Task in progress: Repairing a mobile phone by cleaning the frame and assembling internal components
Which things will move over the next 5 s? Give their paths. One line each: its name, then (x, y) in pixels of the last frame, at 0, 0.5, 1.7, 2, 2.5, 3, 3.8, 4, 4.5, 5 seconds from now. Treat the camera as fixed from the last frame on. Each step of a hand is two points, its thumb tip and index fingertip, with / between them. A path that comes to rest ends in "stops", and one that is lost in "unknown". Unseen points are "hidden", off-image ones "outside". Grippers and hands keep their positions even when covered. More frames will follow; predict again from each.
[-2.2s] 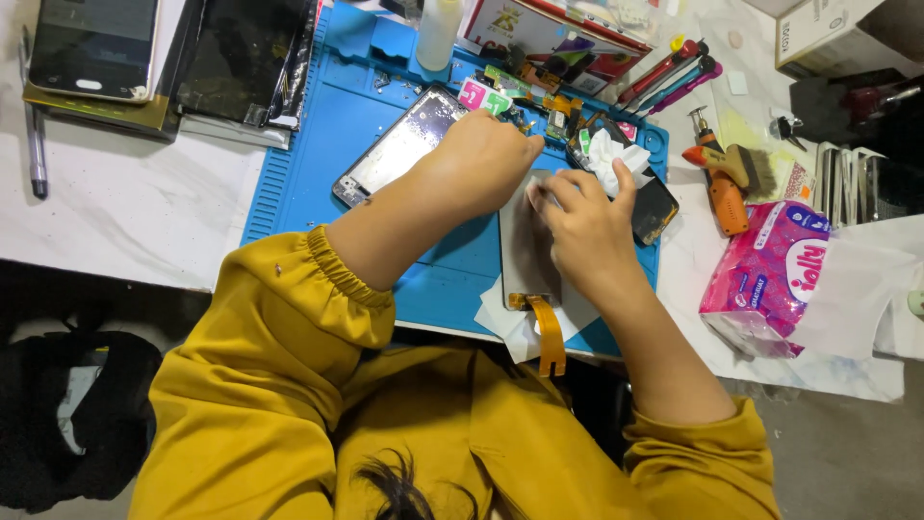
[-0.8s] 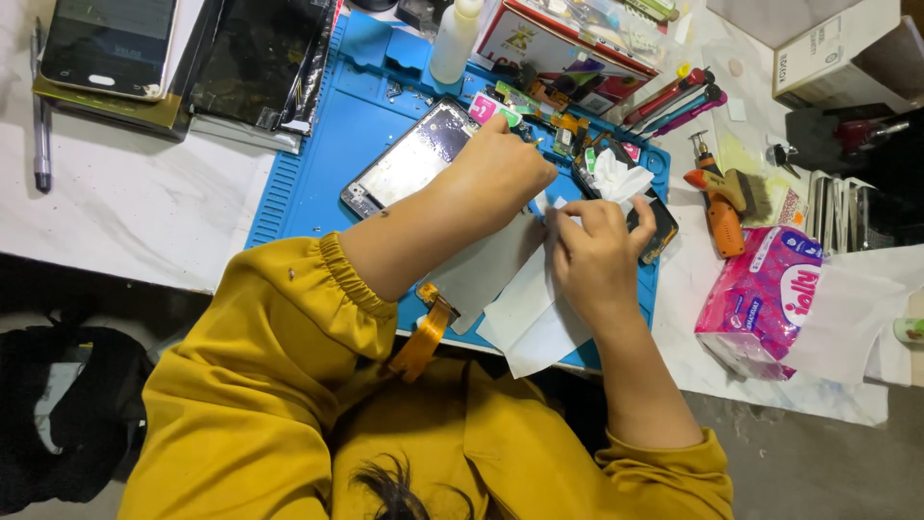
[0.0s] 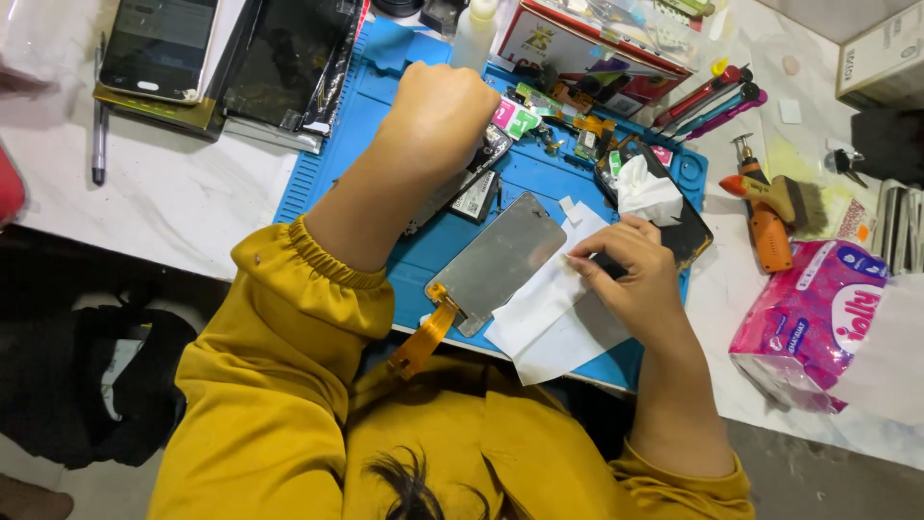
black and silver phone frame: (459, 176) (459, 172) (546, 171) (580, 186) (606, 191) (579, 183) (483, 50) (479, 42) (489, 61) (536, 134)
translucent squeeze bottle: (474, 35) (474, 35) (474, 35) (474, 35) (474, 35) (474, 35) hidden hidden hidden (689, 133)
left hand: (448, 130)/(464, 131) (487, 187)/(491, 97) (607, 151)/(592, 55) (615, 146)/(581, 88) (549, 72)/(620, 90) (540, 73)/(626, 77) outside outside outside (472, 27)/(565, 56)
right hand: (571, 259)/(575, 261) (592, 251)/(588, 242) (578, 246)/(592, 217) (586, 246)/(592, 233) (613, 246)/(611, 229) (650, 199)/(672, 181) (502, 144)/(512, 81) (450, 79)/(466, 16) (496, 114)/(524, 67) (681, 150)/(719, 115)

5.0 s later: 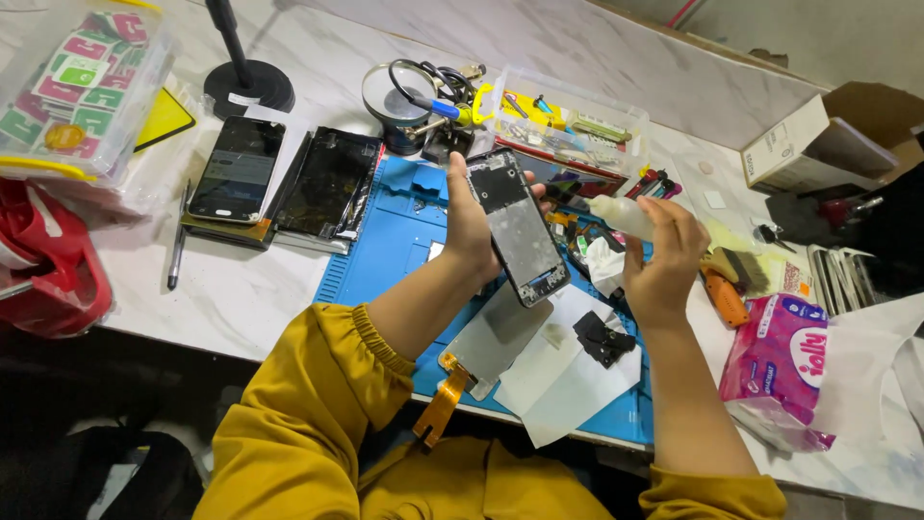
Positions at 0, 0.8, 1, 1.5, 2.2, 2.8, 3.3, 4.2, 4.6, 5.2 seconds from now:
black and silver phone frame: (514, 225) (527, 249) (525, 247) (534, 252) (533, 251) (539, 255) (545, 263) (547, 259) (555, 276) (531, 233)
translucent squeeze bottle: (627, 217) (644, 238) (662, 226) (745, 250) (735, 271) stops
crumpled white tissue: (605, 264) (605, 264) (605, 264) (605, 264) (605, 264) (548, 272) (538, 276) (526, 301) (568, 263) (527, 298)
left hand: (462, 159)/(528, 173) (489, 181)/(548, 203) (485, 176)/(544, 194) (494, 175)/(559, 213) (495, 173)/(555, 211) (500, 188)/(566, 214) (511, 206)/(575, 228) (509, 192)/(568, 205) (529, 211)/(583, 224) (477, 174)/(541, 171)
right hand: (624, 229)/(642, 202) (659, 227)/(648, 230) (669, 222)/(673, 211) (713, 256)/(757, 246) (736, 229)/(791, 224) (574, 287)/(562, 278) (556, 274)/(552, 273) (543, 293)/(540, 302) (582, 254)/(583, 259) (543, 292)/(539, 293)

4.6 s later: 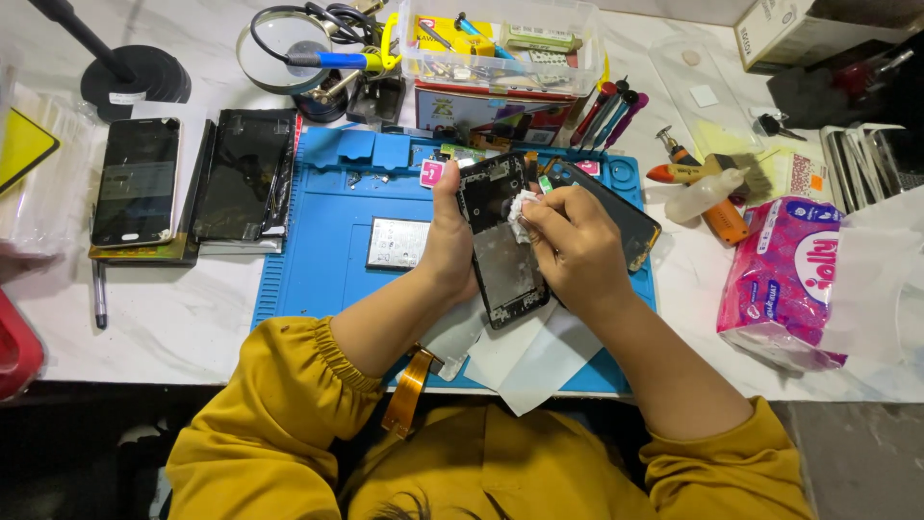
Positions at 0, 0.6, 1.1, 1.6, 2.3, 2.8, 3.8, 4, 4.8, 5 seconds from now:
black and silver phone frame: (501, 238) (462, 195) (470, 201) (457, 193) (441, 179) (439, 175) (460, 195) (462, 195) (450, 194) (451, 196)
translucent squeeze bottle: (702, 196) (702, 196) (702, 196) (702, 196) (702, 196) (707, 192) (599, 194) (597, 192) (685, 154) (711, 169)
crumpled white tissue: (523, 215) (484, 264) (474, 260) (481, 260) (840, 179) hidden hidden hidden (699, 175) (723, 208)
left hand: (452, 171)/(527, 169) (378, 139)/(461, 117) (397, 151)/(478, 131) (379, 139)/(458, 117) (348, 129)/(430, 110) (349, 140)/(443, 115) (381, 136)/(459, 119) (379, 132)/(458, 114) (375, 128)/(460, 137) (372, 128)/(459, 137)
right hand: (525, 209)/(527, 214) (487, 262)/(482, 264) (478, 265)/(471, 273) (493, 253)/(482, 266) (831, 134)/(838, 182) (691, 200)/(712, 165) (589, 187)/(571, 184) (586, 189)/(564, 188) (652, 165)/(687, 133) (689, 176)/(724, 168)

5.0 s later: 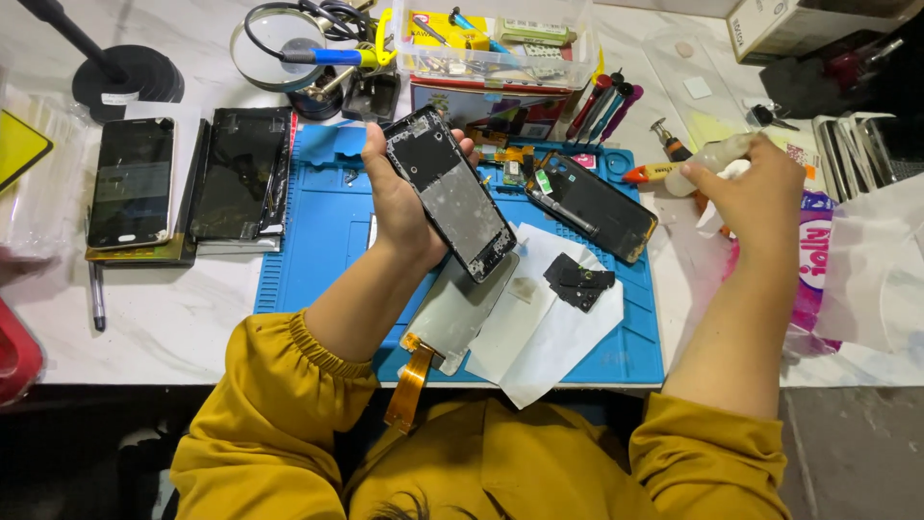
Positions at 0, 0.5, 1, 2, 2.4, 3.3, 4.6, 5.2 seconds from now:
black and silver phone frame: (449, 194) (449, 190) (447, 185) (436, 177) (434, 177) (437, 178) (455, 183) (449, 187)
translucent squeeze bottle: (706, 163) (694, 191) stops
crumpled white tissue: (718, 202) (723, 213) (656, 223) (490, 249) (490, 247) (537, 210) (474, 267) (506, 240)
left hand: (369, 126)/(456, 135) (369, 121)/(450, 133) (372, 124)/(436, 117) (361, 131)/(429, 115) (361, 129)/(426, 109) (357, 125)/(435, 101) (379, 134)/(460, 122) (369, 133)/(468, 122)
right hand: (684, 170)/(719, 162) (686, 201)/(724, 165) unknown

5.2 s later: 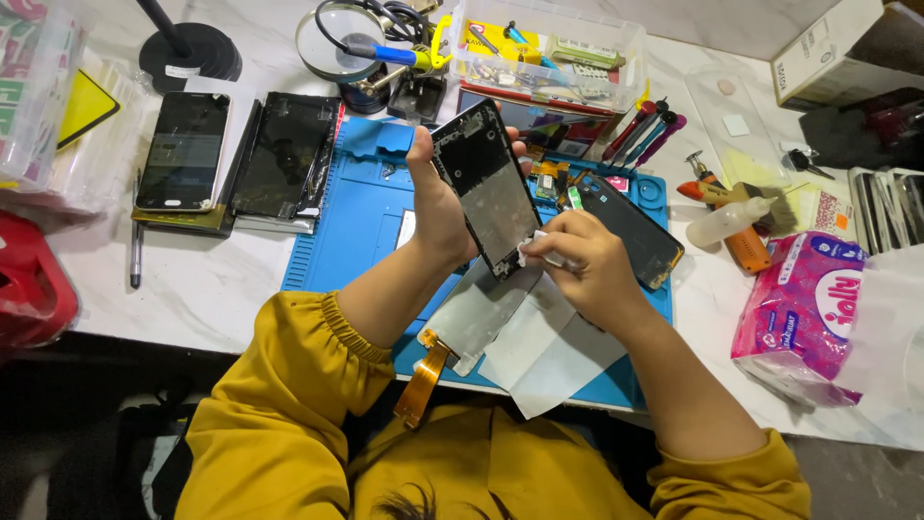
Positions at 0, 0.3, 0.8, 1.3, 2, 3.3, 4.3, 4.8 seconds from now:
black and silver phone frame: (488, 188) (497, 194) (539, 261) (550, 288) (546, 293) (535, 264) (525, 245) (526, 242)
crumpled white tissue: (536, 247) (540, 244) (566, 215) (567, 225) (566, 231) (626, 195) (574, 226) (638, 192)
left hand: (419, 127)/(515, 127) (435, 135)/(516, 125) (511, 182)/(576, 204) (535, 199)/(577, 220) (572, 187)/(599, 229) (518, 171)/(582, 206) (495, 160)/(563, 188) (500, 152)/(567, 181)
right hand: (527, 249)/(529, 251) (538, 240)/(532, 244) (566, 214)/(561, 218) (559, 220)/(558, 217) (566, 231)/(551, 224) (618, 190)/(613, 184) (570, 222)/(571, 215) (638, 185)/(639, 183)

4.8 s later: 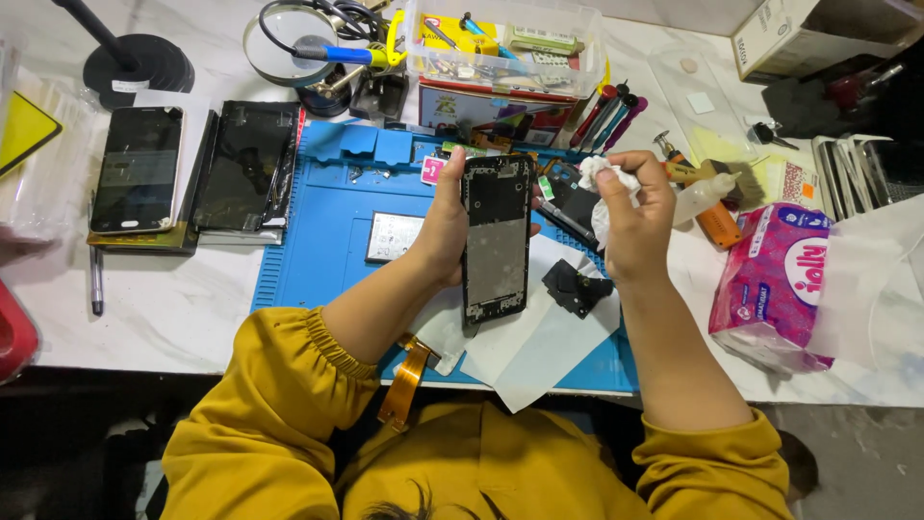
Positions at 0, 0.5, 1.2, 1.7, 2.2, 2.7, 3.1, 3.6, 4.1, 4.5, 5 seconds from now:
black and silver phone frame: (497, 238) (481, 222) (474, 219) (483, 225) (471, 216) (476, 217) (472, 213) (471, 207) (468, 206) stops
crumpled white tissue: (603, 179) (553, 234) (523, 232) (516, 223) (520, 237) (510, 224) (508, 236) (514, 259) (488, 281) (491, 273) (495, 263)
left hand: (461, 149)/(533, 173) (431, 147)/(504, 160) (422, 136)/(490, 150) (445, 142)/(516, 163) (422, 133)/(497, 147) (428, 135)/(499, 146) (420, 129)/(493, 139) (408, 130)/(488, 134) (412, 142)/(489, 138) (405, 137)/(481, 131) (399, 133)/(478, 128)
right hand: (602, 172)/(603, 170) (545, 216)/(540, 226) (529, 233)/(522, 228) (532, 235)/(516, 229) (539, 237)/(531, 237) (528, 233)/(513, 226) (528, 240)/(513, 242) (523, 239)/(509, 252) (496, 281)/(481, 291) (505, 279)/(494, 287) (516, 263)/(498, 276)

